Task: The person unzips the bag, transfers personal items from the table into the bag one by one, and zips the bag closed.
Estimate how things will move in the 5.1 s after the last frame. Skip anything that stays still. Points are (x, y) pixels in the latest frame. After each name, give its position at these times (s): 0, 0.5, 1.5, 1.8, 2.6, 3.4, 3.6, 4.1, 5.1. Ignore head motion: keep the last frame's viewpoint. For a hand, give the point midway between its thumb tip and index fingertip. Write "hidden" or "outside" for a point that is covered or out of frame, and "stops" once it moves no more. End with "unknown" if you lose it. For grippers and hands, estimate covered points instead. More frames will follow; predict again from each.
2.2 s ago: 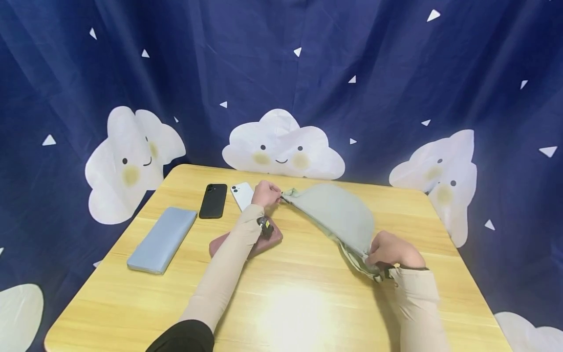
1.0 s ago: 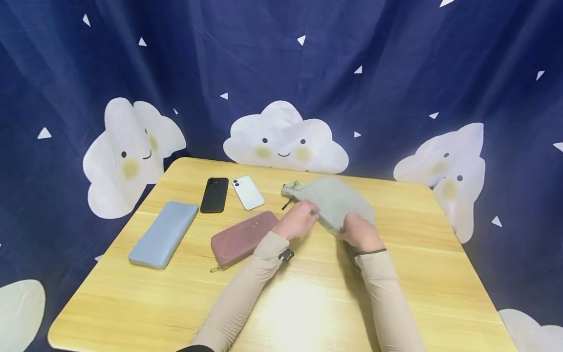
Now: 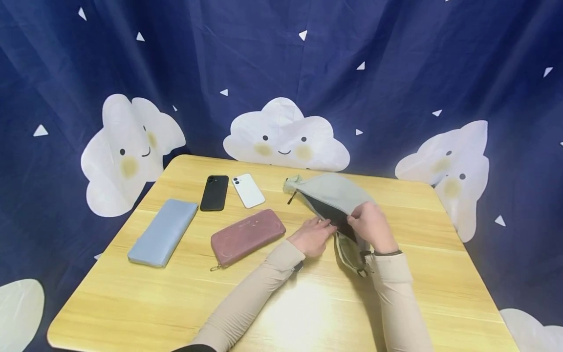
left hand: (329, 236) (325, 234) (321, 232) (310, 226) (237, 212) (231, 238) (232, 239) stops

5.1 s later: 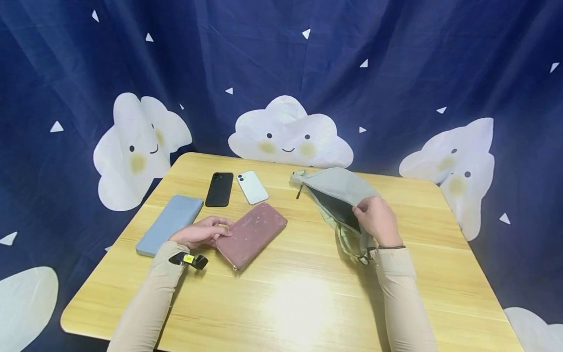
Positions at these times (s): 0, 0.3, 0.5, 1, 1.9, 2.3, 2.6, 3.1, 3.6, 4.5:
dark pink zip wallet: (251, 236) (251, 236) (253, 234) (258, 227) (270, 221) (277, 218) (282, 218) (289, 217) (296, 217) (307, 213)
left hand: (232, 234) (232, 234) (234, 233) (239, 228) (251, 225) (259, 223) (264, 221) (271, 221) (280, 220) (293, 217)

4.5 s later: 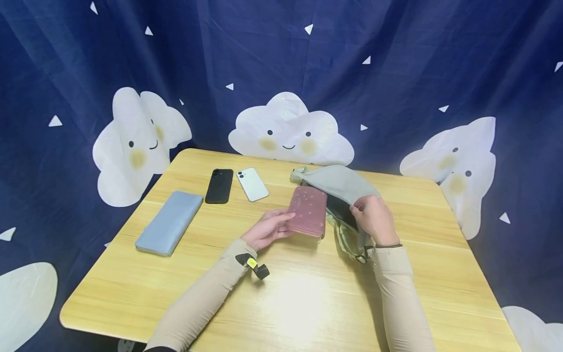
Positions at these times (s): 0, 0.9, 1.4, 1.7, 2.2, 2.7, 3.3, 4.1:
dark pink zip wallet: (307, 211) (318, 210) (323, 209) stops
left hand: (293, 215) (305, 215) (313, 214) (315, 212) stops
right hand: (353, 210) (348, 210) (346, 212) (345, 212) (343, 213) (339, 214) (333, 208) (333, 204)

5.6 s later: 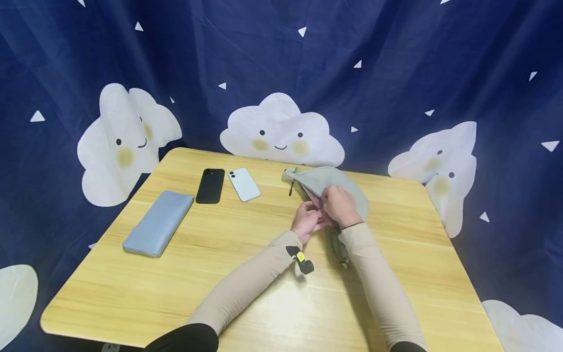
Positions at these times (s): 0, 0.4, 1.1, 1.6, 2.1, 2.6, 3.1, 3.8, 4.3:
dark pink zip wallet: (315, 200) (318, 204) (319, 202) (319, 202) (319, 202) (321, 202) (323, 203) stops
left hand: (322, 207) (321, 207) (322, 206) (326, 207) (328, 207) (327, 208) (321, 207) (316, 208) (277, 204)
right hand: (327, 204) (333, 214) (334, 215) (331, 211) (329, 210) (332, 208) (334, 207) stops

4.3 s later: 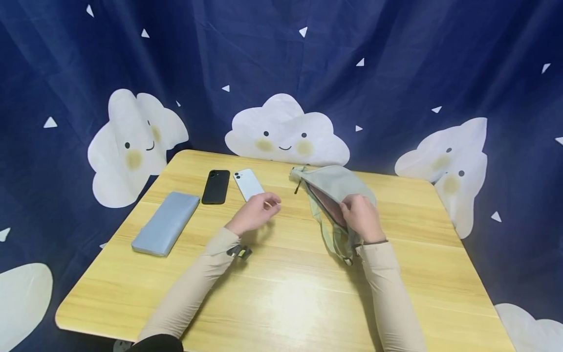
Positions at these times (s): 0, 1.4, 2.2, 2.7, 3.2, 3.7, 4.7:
light blue wallet: (166, 223) (171, 223) (169, 225) (169, 227) (171, 229) (173, 228) (187, 217)
left hand: (280, 205) (154, 216) (152, 224) (156, 231) (152, 230) (153, 229) (167, 220)

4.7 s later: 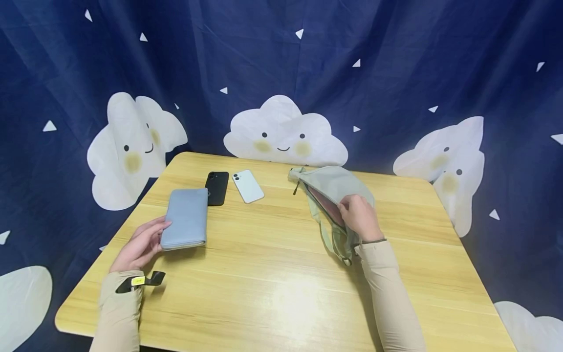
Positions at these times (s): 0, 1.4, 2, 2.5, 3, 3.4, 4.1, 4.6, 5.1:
light blue wallet: (186, 218) (234, 210) (250, 208) (263, 207) (277, 208) (288, 209) (299, 209) (308, 206) (316, 206)
left hand: (165, 222) (216, 213) (232, 209) (245, 208) (263, 207) (275, 208) (287, 208) (294, 205) (303, 206)

